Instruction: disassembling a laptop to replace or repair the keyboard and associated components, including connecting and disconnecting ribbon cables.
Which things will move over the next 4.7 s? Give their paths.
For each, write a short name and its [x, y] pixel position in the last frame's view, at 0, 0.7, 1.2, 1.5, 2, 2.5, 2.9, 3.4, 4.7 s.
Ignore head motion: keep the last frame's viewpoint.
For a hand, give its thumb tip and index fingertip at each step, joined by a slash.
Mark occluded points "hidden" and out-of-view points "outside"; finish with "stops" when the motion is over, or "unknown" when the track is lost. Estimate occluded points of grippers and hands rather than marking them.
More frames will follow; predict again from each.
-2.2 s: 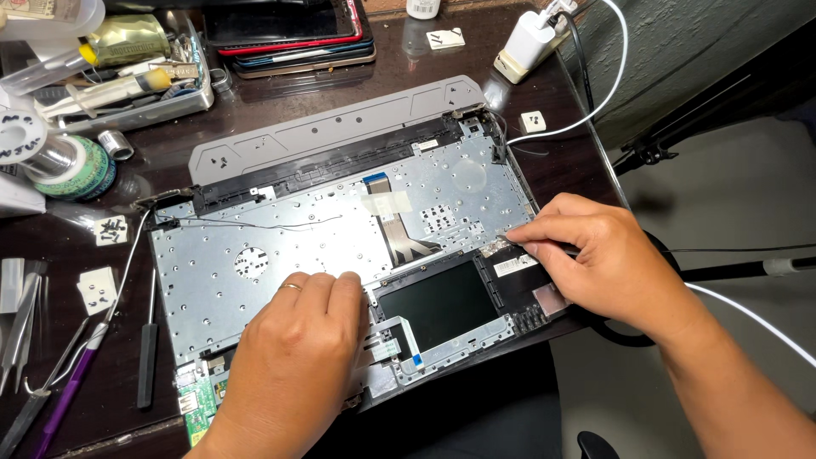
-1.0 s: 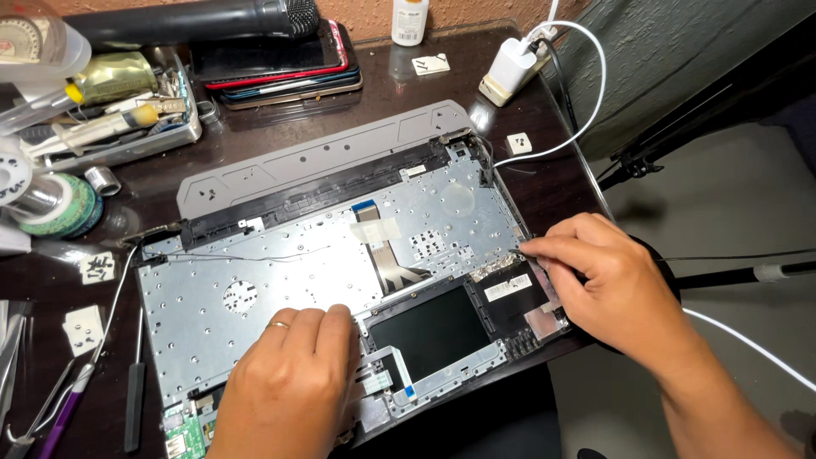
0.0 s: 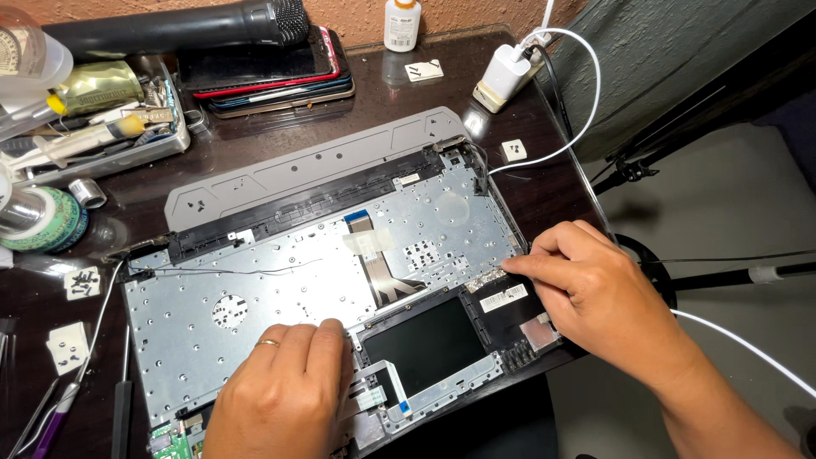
silver craft knife: [543, 275] [540, 273] [575, 251] [573, 247] [575, 248] [607, 269] [607, 267] [604, 268] [613, 273]
left hand: [329, 334]/[324, 346] [331, 333]/[323, 348] [318, 347]/[323, 359] [319, 344]/[325, 356] [330, 339]/[330, 344] [333, 334]/[336, 343] [323, 349]/[322, 355] [321, 355]/[323, 357] [336, 348]/[326, 368]
right hand: [540, 266]/[508, 266] [555, 267]/[505, 261] [561, 240]/[544, 223] [558, 239]/[544, 221] [555, 241]/[544, 222] [573, 243]/[534, 224] [568, 245]/[528, 230] [566, 245]/[526, 238] [563, 246]/[543, 212]

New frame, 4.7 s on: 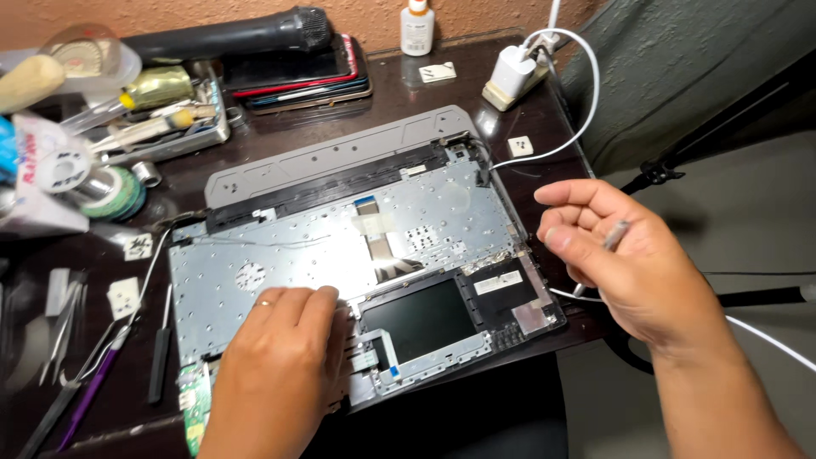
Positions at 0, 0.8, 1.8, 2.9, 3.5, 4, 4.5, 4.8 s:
silver craft knife: [599, 258] [216, 366] outside hidden hidden hidden hidden hidden
metal tweezers: [61, 334] [61, 334] hidden [532, 269] [525, 257] [522, 256] [519, 254] [514, 255]
left hand: [337, 312]/[327, 328] outside outside [149, 386]/[129, 367] [511, 383]/[503, 370] [504, 351]/[502, 346] [489, 342]/[496, 340] [489, 341]/[498, 340]
right hand: [550, 230]/[536, 200] [203, 380]/[201, 371] outside/[7, 367] [539, 272]/[529, 255] [537, 259]/[523, 248] [533, 254]/[521, 250] [534, 254]/[518, 247] [536, 251]/[512, 246]

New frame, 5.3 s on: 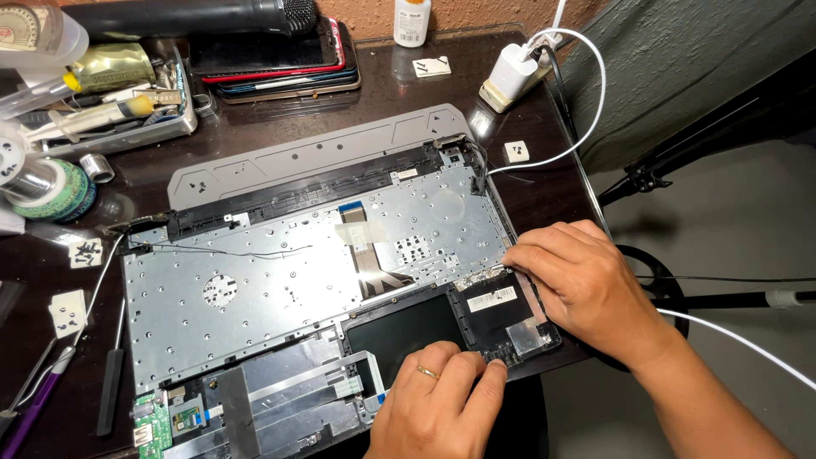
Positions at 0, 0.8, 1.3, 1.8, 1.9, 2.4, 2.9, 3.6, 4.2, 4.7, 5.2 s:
metal tweezers: [506, 268] [500, 267] [498, 265] [491, 269] [491, 270] [486, 272] [486, 272] [482, 277] [486, 271] [479, 276] [478, 277]
left hand: [483, 365]/[495, 362] [482, 364]/[494, 360] [485, 360]/[495, 361] [484, 359]/[494, 361] [486, 357]/[492, 361] [485, 356]/[492, 361] [482, 354]/[491, 362] [478, 347]/[494, 359] [481, 351]/[494, 360] [477, 357]/[487, 364] [477, 362]/[484, 368]
right hand: [524, 261]/[508, 262] [524, 262]/[503, 264] [521, 260]/[499, 258] [521, 260]/[495, 266] [520, 263]/[496, 266] [510, 265]/[490, 266] [515, 267]/[492, 266] [516, 281]/[486, 273] [510, 278]/[491, 266] [501, 289]/[485, 278] [507, 291]/[486, 278]

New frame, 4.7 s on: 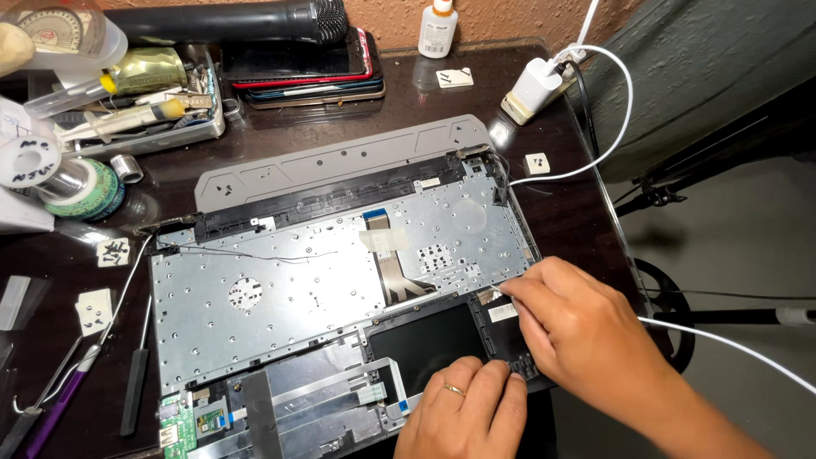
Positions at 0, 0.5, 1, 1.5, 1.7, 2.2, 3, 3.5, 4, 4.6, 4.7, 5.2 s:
open laptop chassis with metal keyboard plate: [354, 307] [354, 307] [354, 307] [354, 307] [354, 307] [358, 312] [340, 330] [339, 332] [353, 333] stops
metal tweezers: [501, 288] [499, 289] [498, 290] [502, 292] [501, 292] [560, 273] [559, 328] [548, 318] stops
left hand: [502, 369]/[511, 376] [502, 374]/[509, 381] [506, 378]/[510, 379] [507, 384]/[515, 382] [505, 382]/[515, 382] [503, 387]/[512, 378] [489, 429]/[480, 413] [501, 422]/[480, 399] [551, 399]/[527, 367] [550, 397]/[527, 365] stops
right hand: [523, 301]/[508, 290] [528, 303]/[508, 290] [527, 303]/[508, 291] [527, 304]/[510, 292] [527, 303]/[509, 292] [577, 291]/[560, 264] [574, 340]/[554, 313] [589, 321]/[561, 313] [582, 316]/[559, 312] [572, 322]/[558, 314] [570, 322]/[559, 316] [578, 322]/[556, 316]

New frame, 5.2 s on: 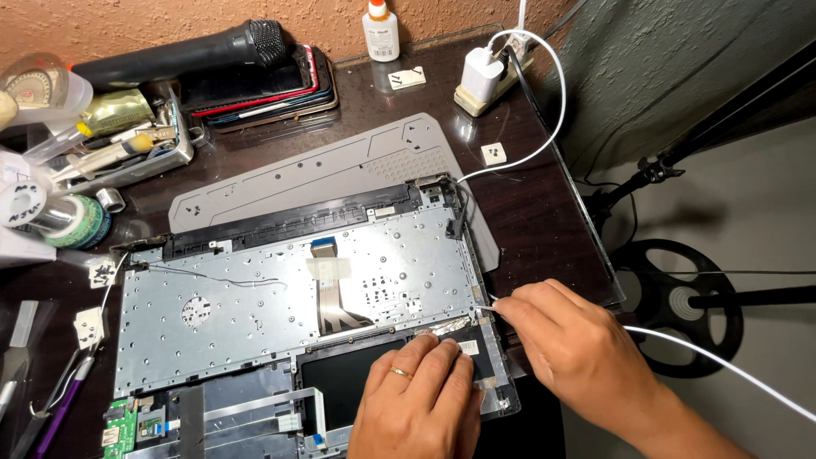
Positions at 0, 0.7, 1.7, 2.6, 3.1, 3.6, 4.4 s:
metal tweezers: [488, 307] [489, 309] [491, 309] [492, 310] [494, 311] [482, 277] [480, 276]
left hand: [483, 385]/[470, 358] [480, 386]/[470, 357] [470, 379]/[468, 355] [482, 322]/[459, 333] [479, 322]/[455, 347] [466, 318]/[451, 349] [440, 327]/[449, 346]
right hand: [525, 311]/[500, 306] [531, 313]/[500, 303] [516, 316]/[501, 312] [513, 317]/[502, 313] [513, 321]/[504, 313] [515, 291]/[496, 283] [508, 282]/[492, 276]

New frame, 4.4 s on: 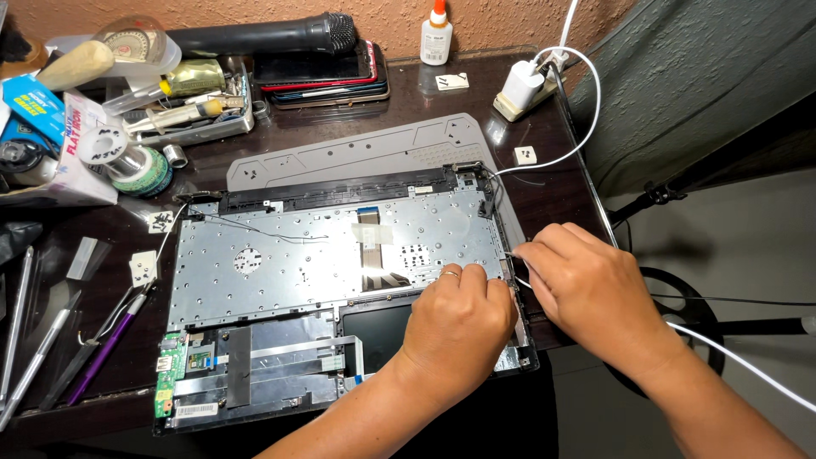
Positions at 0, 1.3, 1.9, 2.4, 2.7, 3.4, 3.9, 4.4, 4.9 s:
metal tweezers: [514, 255] [502, 205] [513, 194] [515, 224] [506, 227] [510, 225] [507, 201] [498, 180] [499, 181]
right hand: [539, 262]/[525, 255] [491, 207]/[485, 201] [504, 203]/[502, 186] [531, 230]/[521, 226] [531, 233]/[533, 246] [521, 226]/[514, 223] [518, 205]/[511, 202] [512, 180]/[499, 180] [506, 180]/[494, 182]

